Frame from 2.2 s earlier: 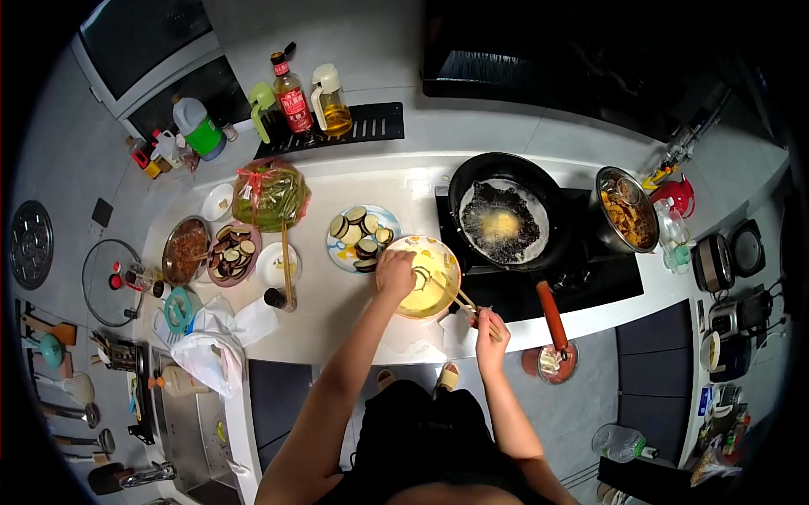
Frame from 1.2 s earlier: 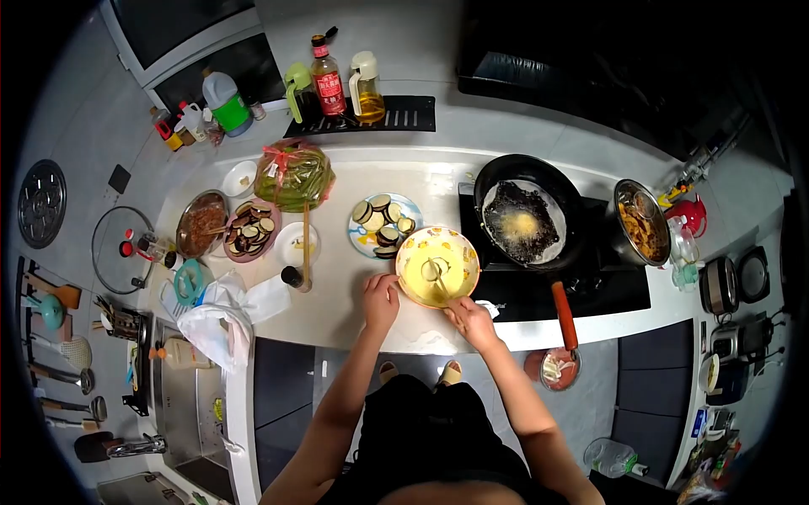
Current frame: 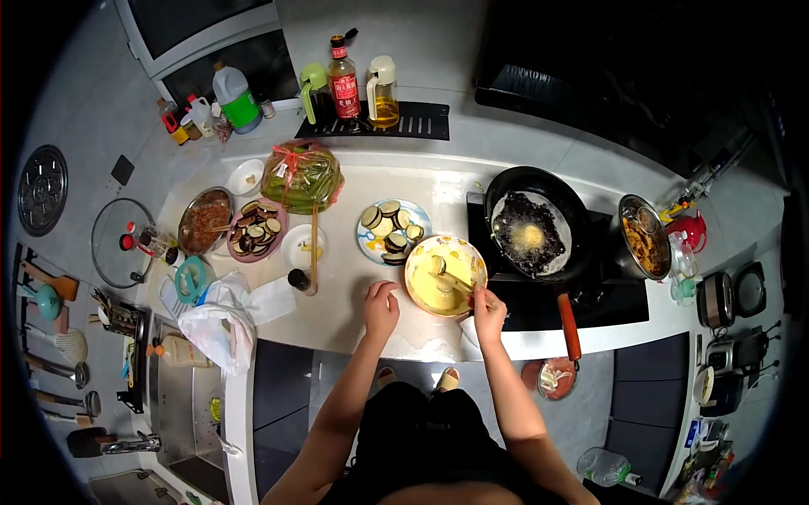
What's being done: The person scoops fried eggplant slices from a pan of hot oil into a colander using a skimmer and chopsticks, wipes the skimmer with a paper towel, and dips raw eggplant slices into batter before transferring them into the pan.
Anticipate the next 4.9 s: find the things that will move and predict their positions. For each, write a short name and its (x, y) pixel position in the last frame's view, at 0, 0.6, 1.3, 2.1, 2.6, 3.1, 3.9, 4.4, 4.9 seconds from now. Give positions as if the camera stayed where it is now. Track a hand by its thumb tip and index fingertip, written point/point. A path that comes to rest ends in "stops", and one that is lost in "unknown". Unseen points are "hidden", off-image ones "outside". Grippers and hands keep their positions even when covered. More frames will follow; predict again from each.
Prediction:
pair of wooden chopsticks: (468, 288) (471, 310) (462, 296) (478, 300) (560, 254) (554, 248) (471, 305) (485, 289) (457, 298)
round stuffed eggplant slice: (436, 265) (439, 291) (430, 281) (428, 284) (515, 226) (513, 233) stops
left hand: (390, 295)/(396, 286) (393, 296)/(399, 287) (392, 300)/(399, 292) (398, 299)/(405, 290) (441, 279)/(447, 273) (446, 280)/(452, 273) (402, 298)/(407, 290) (392, 297)/(398, 290) (393, 296)/(399, 289)
right hand: (479, 287)/(472, 291) (488, 303)/(479, 311) (475, 290)/(468, 300) (509, 296)/(495, 300) (585, 259)/(571, 260) (570, 248)/(562, 251) (472, 315)/(471, 310) (505, 290)/(494, 294) (454, 315)/(457, 306)

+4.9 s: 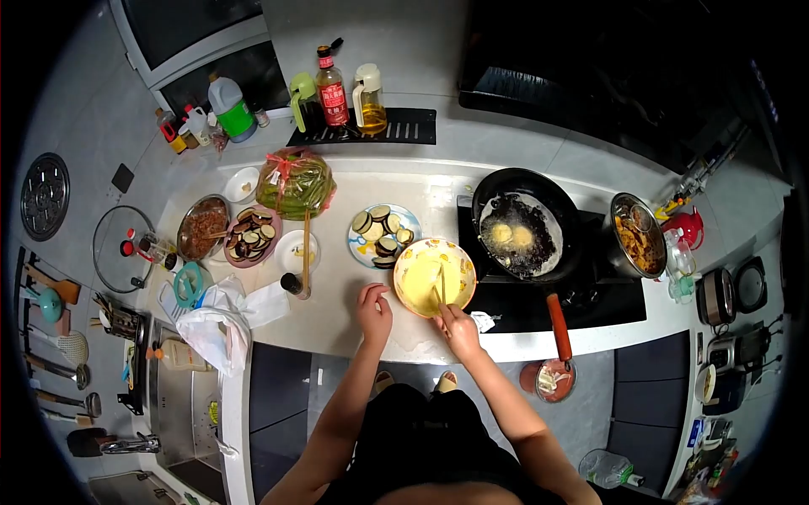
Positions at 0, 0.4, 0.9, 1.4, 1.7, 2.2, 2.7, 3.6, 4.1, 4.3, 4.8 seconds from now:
pair of wooden chopsticks: (442, 299) (451, 291) (456, 283) (463, 284) (464, 303) (483, 300) (540, 230) (540, 248) (539, 248) (527, 251) (429, 265)
round stuffed eggplant slice: (434, 273) (429, 267) (430, 262) (431, 265) (431, 284) (431, 276) (506, 211) stops
left hand: (380, 298)/(385, 291) (381, 297)/(386, 289) (373, 294)/(378, 286) (376, 292)/(383, 285) (384, 293)/(390, 286) (403, 293)/(409, 286) (420, 279)/(428, 271) (434, 275)/(441, 270) (430, 278)/(438, 272) (422, 279)/(429, 274) (361, 254)/(359, 246)
right hand: (440, 317)/(443, 308) (457, 299)/(457, 294) (469, 289)/(460, 295) (478, 281)/(472, 287) (481, 302)/(474, 307) (514, 300)/(499, 303) (559, 229)/(546, 235) (556, 245)/(547, 251) (555, 252)/(547, 255) (547, 261)/(536, 259) (451, 273)/(445, 274)

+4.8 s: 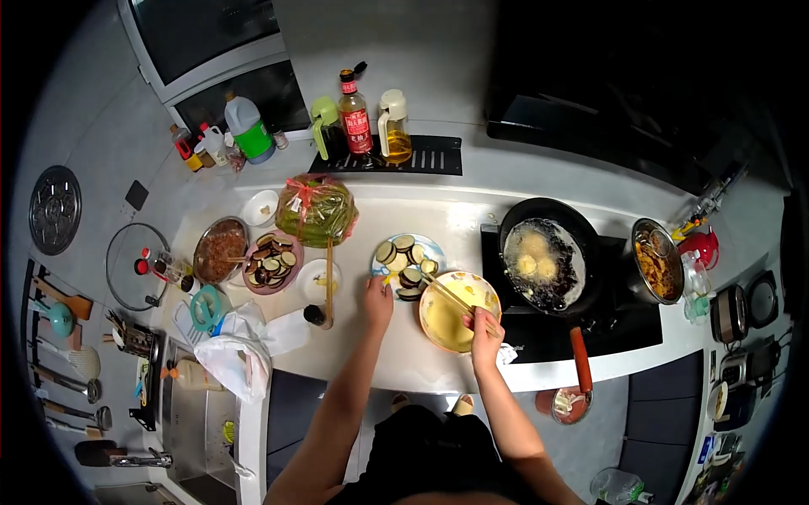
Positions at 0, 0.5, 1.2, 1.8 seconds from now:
pair of wooden chopsticks: (458, 302) (479, 306) (487, 310) (485, 300)
round stuffed eggplant slice: (391, 270) (388, 257) (455, 312) (455, 312)
round stuffed eggplant slice: (397, 263) (397, 263) (398, 260) (422, 278)
left hand: (386, 286)/(384, 279) (390, 264)/(385, 255) (405, 264)/(404, 252) (419, 279)/(413, 271)
right hand: (479, 310)/(472, 311) (505, 324)/(496, 324) (509, 323)/(502, 324) (498, 309)/(491, 311)

